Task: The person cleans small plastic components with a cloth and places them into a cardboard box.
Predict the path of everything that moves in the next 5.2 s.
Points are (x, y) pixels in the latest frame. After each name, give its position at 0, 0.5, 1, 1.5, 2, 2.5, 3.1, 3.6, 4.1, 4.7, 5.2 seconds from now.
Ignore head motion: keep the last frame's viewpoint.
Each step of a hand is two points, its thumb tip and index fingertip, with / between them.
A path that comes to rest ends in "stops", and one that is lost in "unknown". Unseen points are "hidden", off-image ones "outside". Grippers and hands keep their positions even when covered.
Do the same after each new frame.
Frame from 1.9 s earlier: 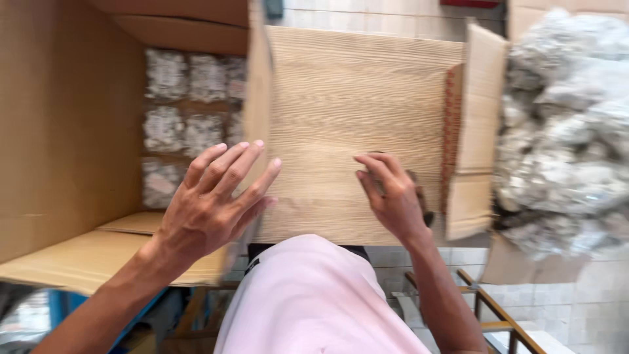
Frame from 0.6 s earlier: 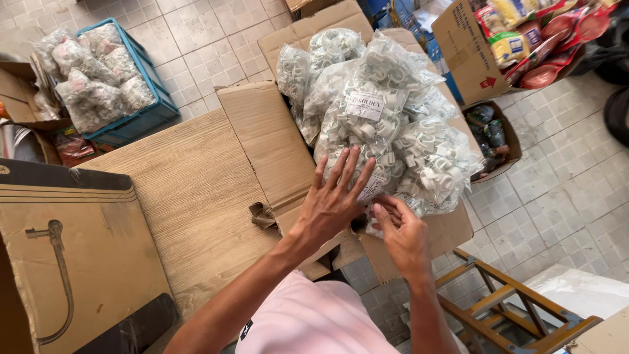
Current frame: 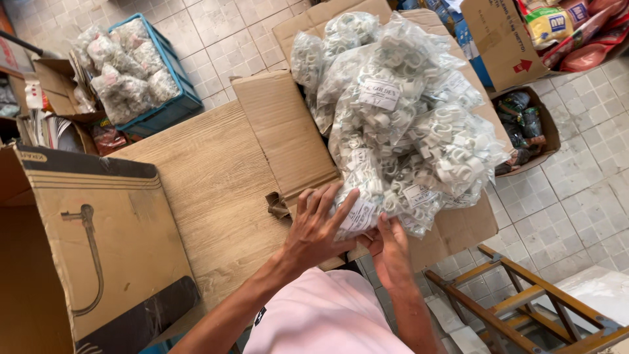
small clear bag of white plastic clips: (360, 205) (263, 243) (239, 240) (250, 239) (253, 240) (251, 244) (251, 248) (247, 244) (242, 248) (248, 243) (246, 242)
brown cloth: (280, 208) (280, 208) (280, 208) (280, 208) (280, 208) (300, 225) (265, 240) (261, 244) (260, 244) (257, 249) (256, 248)
left hand: (358, 234)/(359, 193) (246, 271)/(249, 255) (233, 272)/(240, 256) (245, 261)/(237, 242) (251, 261)/(247, 240) (253, 262)/(243, 239) (252, 263)/(246, 244) (249, 262)/(241, 242) (251, 263)/(240, 241) (252, 263)/(246, 247) (252, 261)/(243, 246)
right hand: (382, 218)/(373, 204) (265, 247)/(265, 240) (253, 248)/(260, 228) (267, 249)/(269, 242) (274, 243)/(274, 241) (296, 215)/(285, 201) (252, 236)/(241, 229) (254, 237)/(245, 229) (249, 239)/(240, 228) (250, 248)/(238, 236) (247, 249)/(236, 237)

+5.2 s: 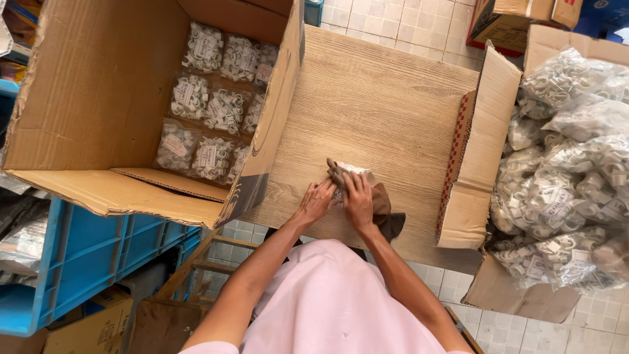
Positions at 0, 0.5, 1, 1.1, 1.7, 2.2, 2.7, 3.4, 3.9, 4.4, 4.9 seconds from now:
brown cloth: (371, 198) (369, 189) (377, 195) (383, 201) (396, 210) (385, 215) (384, 199) (391, 191) (389, 196) (390, 195) (389, 202)
left hand: (339, 202)/(340, 185) (337, 202)/(342, 191) (339, 202)/(344, 191) (340, 204)/(344, 190) (341, 205)/(347, 184) (331, 204)/(347, 174) (336, 208)/(345, 179) (335, 208)/(348, 173) stops
right hand: (343, 190)/(343, 174) (340, 180)/(333, 170) (348, 188)/(342, 175) (359, 194)/(352, 180) (376, 199)/(371, 185) (354, 216)/(350, 205) (364, 184)/(356, 172) (378, 167)/(366, 163) (379, 178)/(365, 170) (377, 178)/(368, 168) (367, 190)/(366, 176)

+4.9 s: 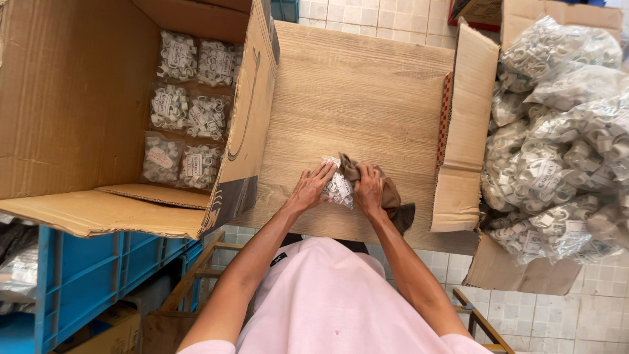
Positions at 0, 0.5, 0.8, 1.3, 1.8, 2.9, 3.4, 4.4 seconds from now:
brown cloth: (381, 192) (386, 203) (390, 204) (384, 188) (377, 185) (391, 192) (382, 196) (362, 186)
left hand: (329, 203)/(336, 168) (329, 203)/(336, 167) (327, 203)/(338, 167) (332, 192)/(335, 180) (325, 194)/(336, 180) (321, 188)/(337, 181) (343, 196)/(325, 167) (332, 194)/(321, 183)
right hand: (358, 182)/(356, 168) (353, 198)/(349, 185) (364, 195)/(360, 183) (359, 175)/(356, 164) (348, 179)/(340, 168) (369, 181)/(360, 169) (354, 185)/(348, 171) (336, 181)/(329, 168)

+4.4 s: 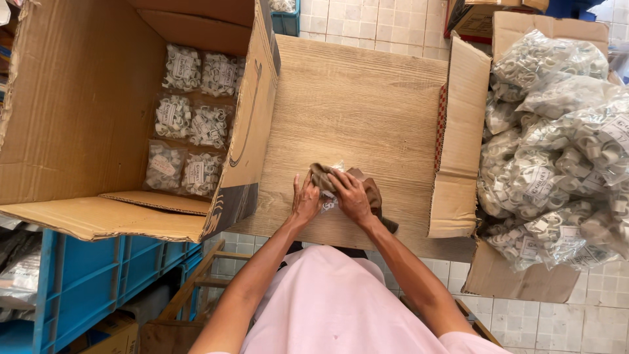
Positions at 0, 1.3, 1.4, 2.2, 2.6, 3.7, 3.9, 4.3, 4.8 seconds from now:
brown cloth: (360, 193) (391, 196) (392, 195) (391, 199) (394, 197) (373, 194) stops
left hand: (331, 201)/(320, 190) (329, 200)/(324, 170) (330, 200)/(325, 170) (325, 185)/(320, 169) (328, 204)/(333, 169) (328, 199)/(334, 178) stops
right hand: (334, 188)/(327, 175) (373, 184)/(367, 166) (369, 189)/(359, 176) (338, 203)/(347, 183) (364, 187)/(364, 166) (345, 186)/(345, 171) (353, 185)/(350, 168) (344, 195)/(342, 181) (347, 190)/(342, 177)

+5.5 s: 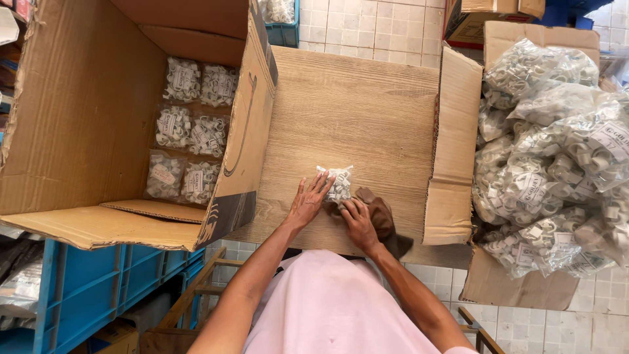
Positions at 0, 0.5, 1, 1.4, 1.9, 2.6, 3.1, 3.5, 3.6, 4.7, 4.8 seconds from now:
brown cloth: (375, 216) (374, 215) (373, 197) (381, 200) (380, 199) (370, 197) (367, 197) (373, 203) stops
right hand: (348, 216)/(341, 210) (346, 211)/(341, 206) (356, 192)/(349, 178) (359, 194)/(352, 180) (364, 186)/(357, 169) (348, 191)/(342, 175) (340, 186)/(339, 170) (353, 183)/(347, 173) (347, 182)/(341, 171) (358, 191)/(348, 173) (343, 194)/(336, 179)

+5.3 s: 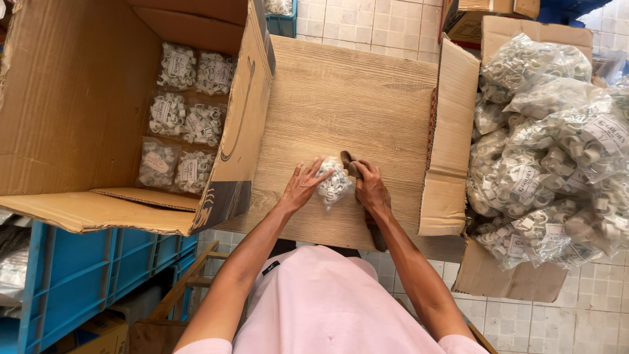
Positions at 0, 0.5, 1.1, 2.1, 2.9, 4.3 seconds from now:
left hand: (313, 184)/(332, 171) (327, 198)/(322, 176) (322, 200)/(320, 188) (324, 197)/(322, 179) stops
right hand: (358, 177)/(351, 163) (349, 179)/(343, 168) (334, 181)/(331, 166) (341, 182)/(332, 170) (346, 178)/(339, 168) (358, 171)/(357, 161)

